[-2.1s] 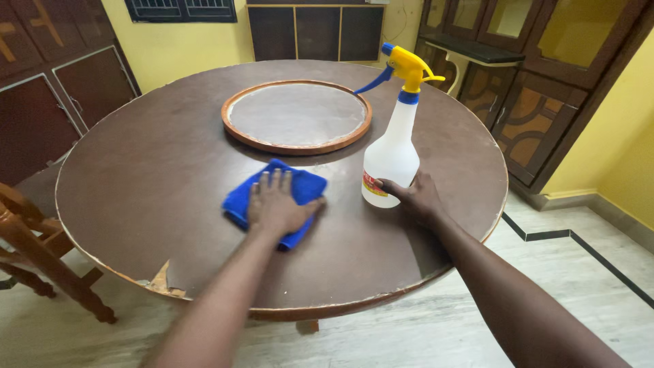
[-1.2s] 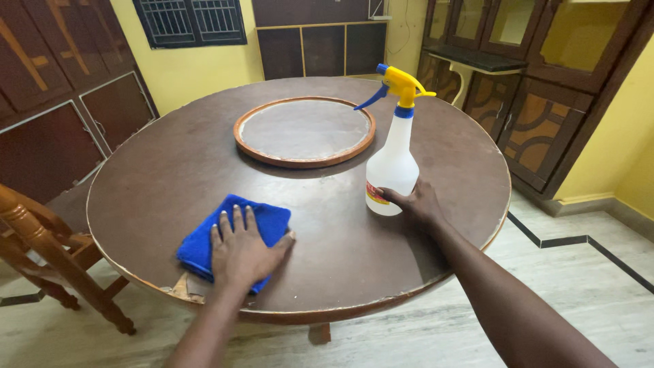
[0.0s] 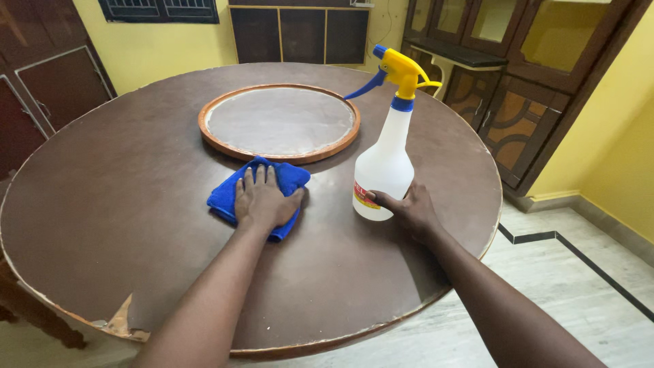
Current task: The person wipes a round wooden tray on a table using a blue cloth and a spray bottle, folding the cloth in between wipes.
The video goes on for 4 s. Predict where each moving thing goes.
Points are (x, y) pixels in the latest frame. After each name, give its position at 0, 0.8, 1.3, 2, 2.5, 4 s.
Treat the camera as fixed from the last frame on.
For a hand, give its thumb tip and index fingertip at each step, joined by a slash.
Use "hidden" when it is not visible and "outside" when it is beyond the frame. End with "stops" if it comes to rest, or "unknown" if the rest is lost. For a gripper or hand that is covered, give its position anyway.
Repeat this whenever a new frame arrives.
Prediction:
blue cloth: (260, 196) (218, 222) (172, 227) (209, 253) (243, 252) (265, 261)
white spray bottle with yellow and blue trigger: (387, 158) (387, 167) (385, 163) (381, 176) (394, 206) (428, 178)
round brown wooden table: (255, 188) (255, 188) (255, 188) (255, 188) (255, 188) (254, 204)
left hand: (303, 190)/(267, 163) (266, 218)/(227, 187) (231, 218)/(180, 189) (270, 254)/(214, 213) (254, 221)/(245, 200) (99, 284)/(13, 295)
right hand: (371, 196)/(378, 177) (371, 194)/(379, 173) (368, 192)/(379, 173) (366, 205)/(376, 190) (380, 221)/(399, 181) (449, 236)/(488, 224)

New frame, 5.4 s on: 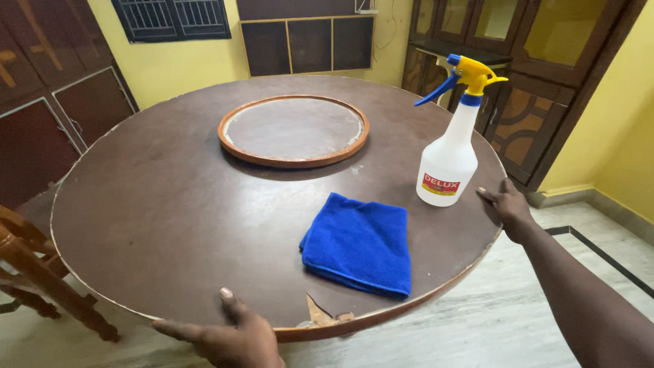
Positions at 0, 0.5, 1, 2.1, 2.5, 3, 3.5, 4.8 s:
blue cloth: (359, 244) (349, 244) (275, 211) (323, 204) (303, 261) (227, 215) (254, 196) (341, 245)
white spray bottle with yellow and blue trigger: (451, 149) (451, 149) (415, 162) (403, 141) (417, 150) (428, 141) (421, 138) (411, 144)
left hand: (229, 297)/(152, 330) (378, 240)/(329, 224) (326, 209)/(283, 186) (357, 214)/(336, 185) (341, 243)/(313, 236) (261, 202)/(228, 182) (287, 184)/(256, 169) (378, 248)/(351, 208)
right hand: (489, 190)/(499, 177) (486, 176)/(483, 169) (400, 178)/(428, 150) (387, 177)/(402, 157) (389, 178)/(404, 156) (388, 175)/(400, 154) (382, 178)/(395, 155) (389, 180)/(399, 159)

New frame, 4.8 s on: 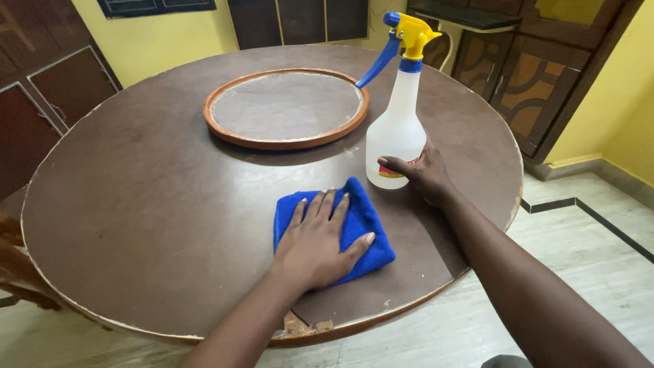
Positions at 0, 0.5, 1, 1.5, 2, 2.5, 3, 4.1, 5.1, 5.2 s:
blue cloth: (332, 233) (270, 266) (195, 251) (207, 198) (269, 181) (311, 196) (291, 212) (224, 192) (225, 196) (223, 198)
white spray bottle with yellow and blue trigger: (399, 124) (397, 125) (395, 124) (391, 124) (393, 123) (395, 121) (398, 124) (385, 124) (388, 135) (390, 129)
left hand: (370, 238)/(341, 193) (311, 263)/(277, 216) (232, 236)/(200, 203) (243, 184)/(207, 165) (303, 173)/(266, 154) (348, 191)/(309, 164) (308, 183)/(307, 216) (170, 181)/(216, 151) (158, 190)/(202, 155) (160, 189)/(206, 154)
right hand: (383, 160)/(394, 135) (380, 162)/(394, 137) (381, 160)/(394, 136) (378, 160)/(392, 134) (378, 159)/(392, 133) (381, 159)/(393, 134) (397, 145)/(407, 121) (384, 60)/(382, 46) (379, 125)/(410, 102) (383, 144)/(441, 114)

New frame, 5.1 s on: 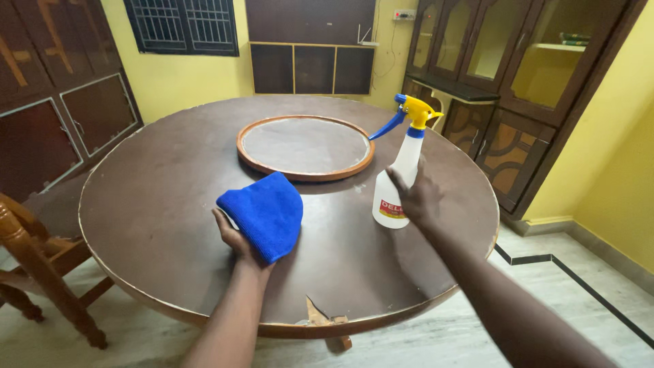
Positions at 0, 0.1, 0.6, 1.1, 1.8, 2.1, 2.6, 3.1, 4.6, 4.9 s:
blue cloth: (263, 216) (261, 217) (273, 219) (296, 225) (320, 177) (324, 163) (289, 164) (287, 161) (292, 270) (292, 261)
left hand: (213, 206)/(250, 182) (214, 205)/(252, 181) (221, 202)/(261, 182) (229, 192)/(253, 182) (308, 105)/(316, 110) (269, 70)/(282, 74) (196, 73)/(193, 74) (188, 61)/(193, 69) (263, 257)/(270, 227) (277, 245)/(271, 206)
right hand: (388, 171)/(412, 156) (393, 185)/(437, 166) (312, 225)/(317, 211) (339, 186)/(337, 179) (321, 125)/(338, 91) (346, 133)/(353, 124) (396, 101)/(397, 94) (384, 61)/(382, 79) (340, 237)/(342, 234) (314, 228)/(329, 202)

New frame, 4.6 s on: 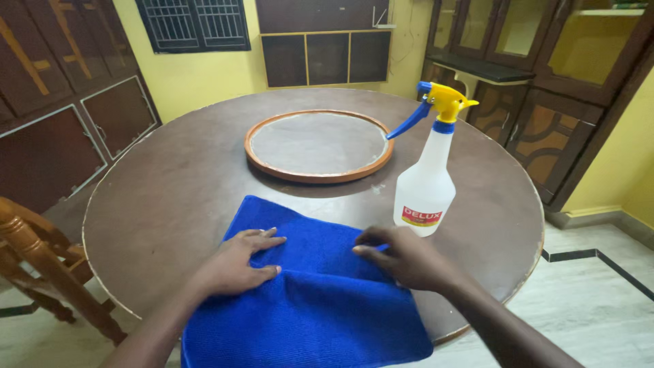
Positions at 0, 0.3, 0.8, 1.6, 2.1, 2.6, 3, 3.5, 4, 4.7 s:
blue cloth: (305, 288) (306, 275) (312, 262) (307, 260) (302, 272) (301, 250) (290, 256) (286, 255) (287, 255) (280, 265)
left hand: (274, 273)/(281, 237) (288, 257)/(282, 214) (314, 272)/(276, 210) (321, 250)/(285, 221) (270, 229)/(257, 219) (249, 242)/(227, 230) (220, 241)/(203, 251) (209, 238)/(201, 226) (201, 242)/(200, 227) (186, 233)/(186, 229)
right hand: (357, 253)/(359, 247) (329, 239)/(345, 207) (331, 231)/(341, 195) (319, 276)/(341, 243) (360, 285)/(339, 243) (358, 228)/(367, 206) (361, 220)/(373, 223) (365, 209)/(363, 206) (364, 212)/(363, 198) (366, 207)/(366, 203)

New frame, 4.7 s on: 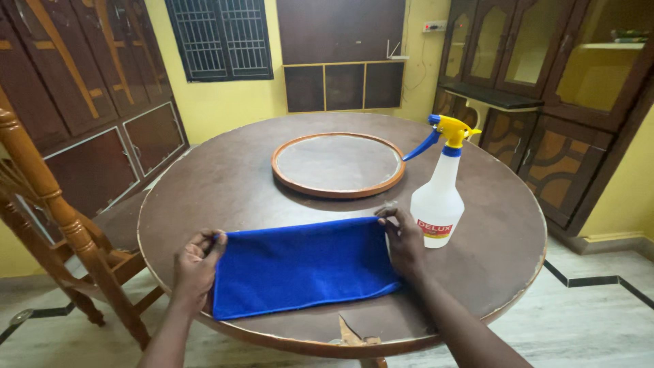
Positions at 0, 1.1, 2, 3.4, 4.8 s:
blue cloth: (304, 266) (313, 255) (316, 252) (316, 254) (317, 246)
left hand: (226, 233)/(225, 230) (249, 233)/(227, 220) (331, 269)/(313, 231) (264, 235)/(237, 235) (230, 273)/(242, 269)
right hand: (381, 218)/(381, 214) (380, 213)/(382, 211) (385, 228)/(390, 223) (368, 231)/(381, 210) (408, 247)/(399, 243)

